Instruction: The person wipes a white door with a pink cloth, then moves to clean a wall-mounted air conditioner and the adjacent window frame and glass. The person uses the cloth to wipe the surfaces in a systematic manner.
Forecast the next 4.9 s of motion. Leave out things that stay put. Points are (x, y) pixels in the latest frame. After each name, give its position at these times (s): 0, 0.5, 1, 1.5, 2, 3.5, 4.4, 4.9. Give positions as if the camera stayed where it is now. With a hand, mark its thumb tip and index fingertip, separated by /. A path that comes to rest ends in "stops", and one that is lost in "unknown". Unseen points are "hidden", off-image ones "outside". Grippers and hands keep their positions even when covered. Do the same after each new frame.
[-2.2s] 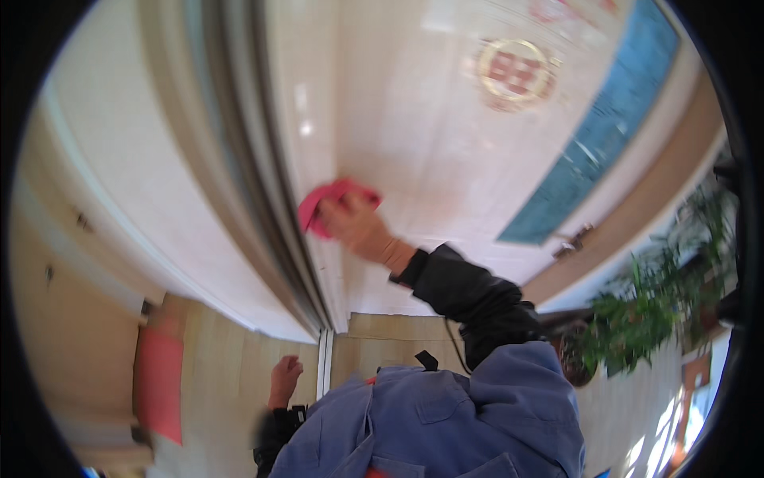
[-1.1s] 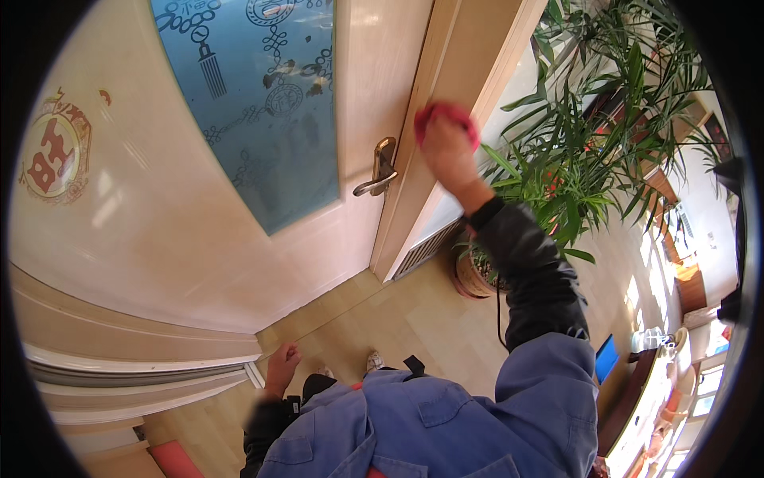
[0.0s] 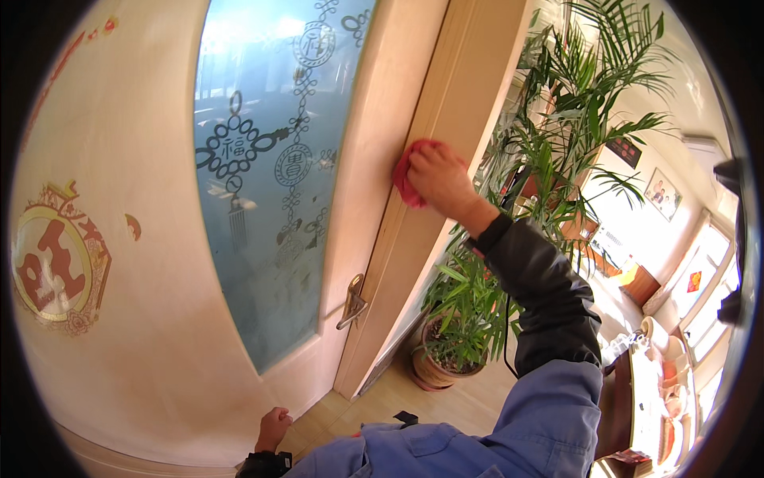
pink cloth: (414, 172) (500, 18) (425, 250) (378, 369) (350, 371) (360, 359) (314, 390) (299, 405)
left hand: (288, 417)/(285, 411) (297, 399)/(293, 392) (293, 429)/(289, 423) (318, 472)/(313, 466) outside/(324, 475) outside outside outside
right hand: (421, 173)/(421, 168) outside (420, 260)/(428, 246) (379, 362)/(380, 357) (354, 362)/(352, 360) (357, 371)/(354, 366) (320, 374)/(319, 372) (300, 398)/(300, 395)

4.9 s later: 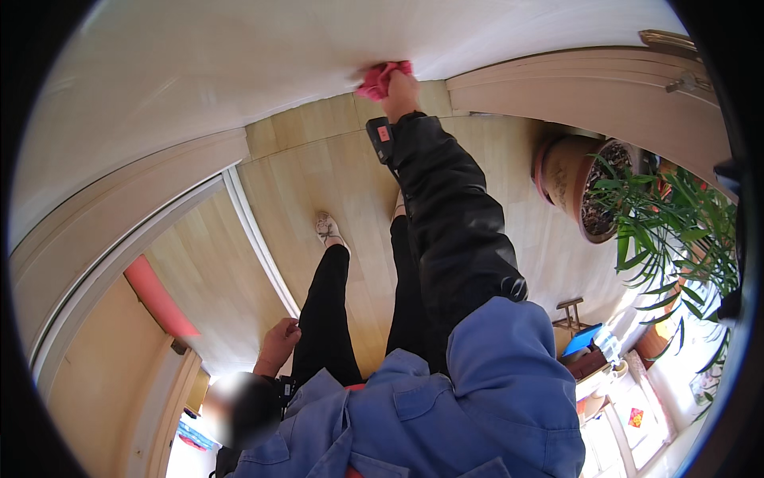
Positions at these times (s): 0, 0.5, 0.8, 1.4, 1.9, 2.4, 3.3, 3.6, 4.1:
pink cloth: (382, 79) (458, 69) (301, 101) (368, 79) (422, 71) (211, 135) (175, 223) (135, 247) (126, 363)
left hand: (297, 333)/(295, 323) (293, 341)/(291, 331) (290, 344)/(288, 334) (280, 343)/(278, 333) (294, 355)/(281, 330) (278, 360)/(266, 321) (274, 359)/(265, 327) (257, 348)/(248, 324) (150, 373)/(113, 356)
right hand: (394, 69)/(396, 64) (435, 76)/(438, 69) (306, 117)/(309, 105) (349, 90)/(358, 84) (393, 78)/(397, 71) (220, 126)/(224, 123) (173, 234)/(168, 221) (137, 255)/(135, 250) (124, 367)/(122, 359)

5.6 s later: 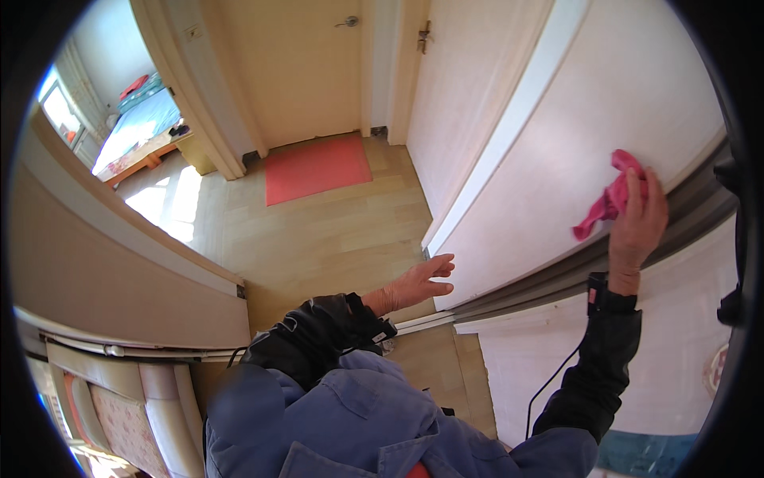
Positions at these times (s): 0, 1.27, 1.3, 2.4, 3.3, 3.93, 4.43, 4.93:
pink cloth: (612, 196) (506, 453) (505, 457) outside outside outside hidden hidden
left hand: (451, 290)/(453, 258) (504, 437)/(513, 437) (504, 445)/(514, 446) outside outside unknown
right hand: (624, 196)/(626, 174) (493, 461)/(524, 447) (492, 465)/(520, 450) outside outside unknown

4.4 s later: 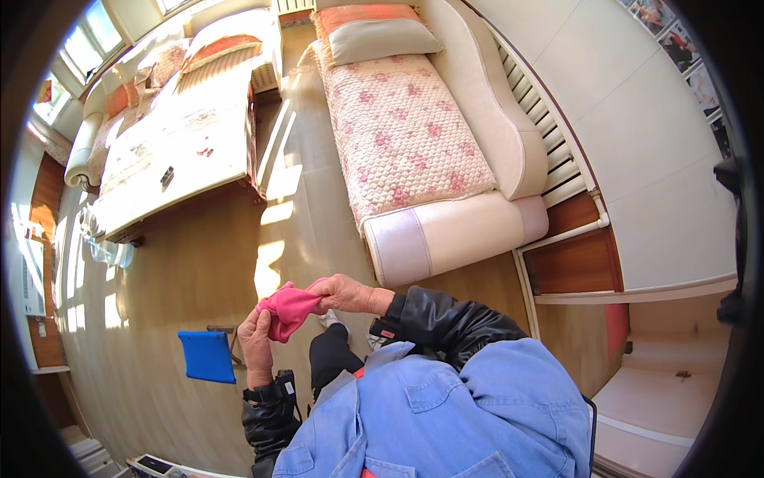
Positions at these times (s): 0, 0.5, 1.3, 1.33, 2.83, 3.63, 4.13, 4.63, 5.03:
pink cloth: (288, 310) (248, 185) (304, 92) (300, 89) outside outside outside outside outside
left hand: (264, 310)/(270, 298) (237, 188)/(252, 181) (286, 89)/(292, 93) (285, 86)/(293, 92) (277, 11)/(279, 12) outside outside outside outside
right hand: (312, 308)/(305, 305) (250, 176)/(245, 178) (305, 100)/(312, 86) (302, 99)/(308, 82) outside outside outside outside outside

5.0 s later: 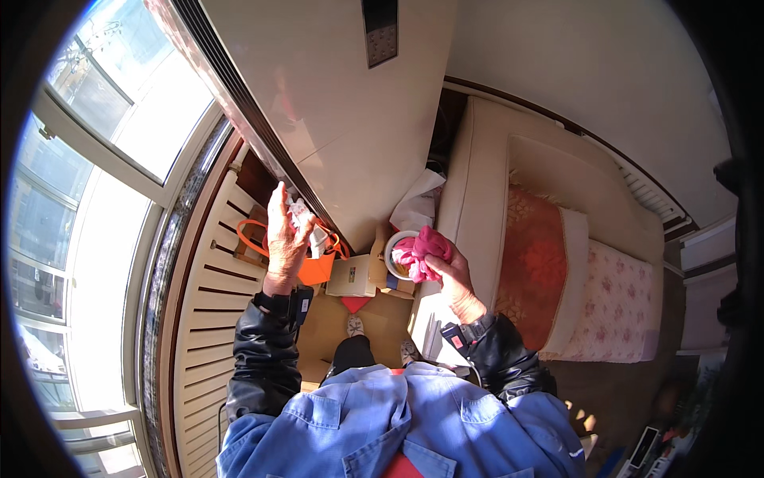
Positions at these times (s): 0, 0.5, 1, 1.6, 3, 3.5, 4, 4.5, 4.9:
pink cloth: (423, 252) (281, 111) outside hidden (452, 11) (455, 14) outside (405, 10) (369, 115)
left hand: (314, 216)/(284, 185) (299, 152)/(247, 109) (296, 150)/(243, 105) (291, 152)/(240, 106) (285, 154)/(235, 103) (283, 157)/(234, 109) (281, 155)/(235, 107) (280, 154)/(232, 112) (278, 155)/(230, 113)
right hand: (424, 254)/(425, 231) (289, 114)/(288, 81) outside unknown

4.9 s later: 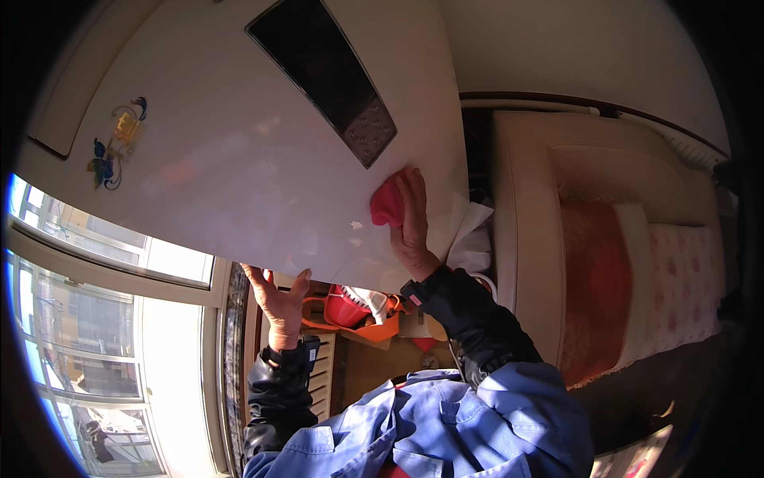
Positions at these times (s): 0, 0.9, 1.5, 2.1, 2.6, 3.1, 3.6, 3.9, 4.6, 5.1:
pink cloth: (389, 201) (137, 284) hidden (66, 168) (298, 311) (384, 239) (387, 280) (398, 213) (452, 208) (464, 211)
left hand: (308, 275)/(241, 247) (329, 262)/(252, 239) (335, 259)/(259, 235) (313, 263)/(258, 238) (292, 275)/(266, 249) (360, 310)/(346, 271) (370, 286)/(388, 272) (342, 293)/(287, 257) (320, 248)/(255, 234) (287, 268)/(230, 264)
right hand: (387, 204)/(395, 175) (123, 239)/(93, 253) unknown

